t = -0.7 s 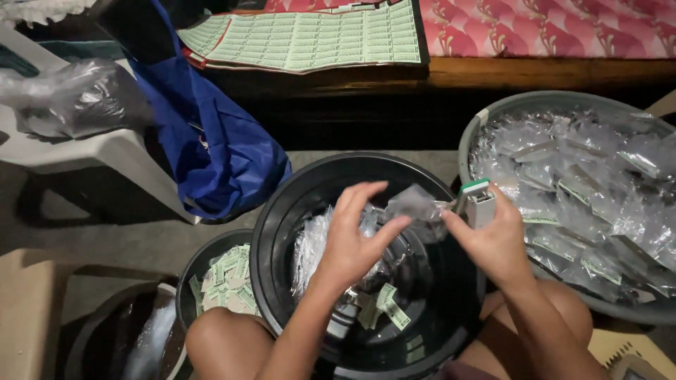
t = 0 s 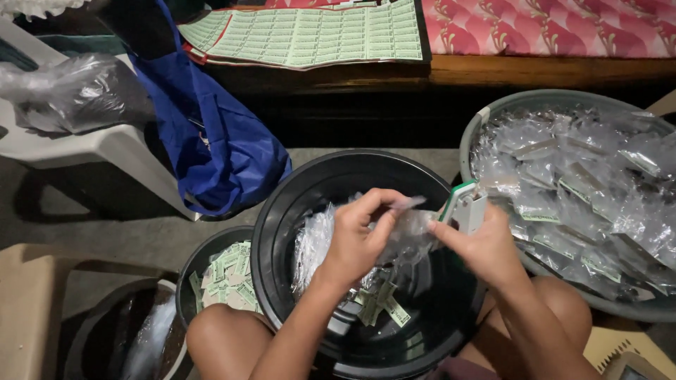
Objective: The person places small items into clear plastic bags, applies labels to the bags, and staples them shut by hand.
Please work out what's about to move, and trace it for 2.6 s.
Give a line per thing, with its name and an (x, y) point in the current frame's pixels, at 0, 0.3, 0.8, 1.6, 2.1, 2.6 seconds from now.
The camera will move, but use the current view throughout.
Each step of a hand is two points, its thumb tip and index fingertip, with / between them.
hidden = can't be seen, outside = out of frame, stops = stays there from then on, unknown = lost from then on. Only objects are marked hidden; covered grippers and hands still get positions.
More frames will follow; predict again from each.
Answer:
green and grey stapler: (465, 207) (463, 206) (468, 213) (439, 210) (459, 213) (471, 205)
small clear plastic bag of dark items: (408, 232) (405, 249) (405, 249) (421, 263) (413, 232) (422, 206)
left hand: (402, 211)/(408, 201) (394, 221)/(410, 215) (404, 223)/(385, 207) (420, 247)/(413, 241) (403, 217)/(403, 208) (317, 244)/(315, 234)
right hand: (429, 231)/(441, 221) (423, 230)/(438, 224) (428, 228)/(440, 218) (429, 195)/(433, 210) (445, 222)/(451, 215) (448, 215)/(457, 205)

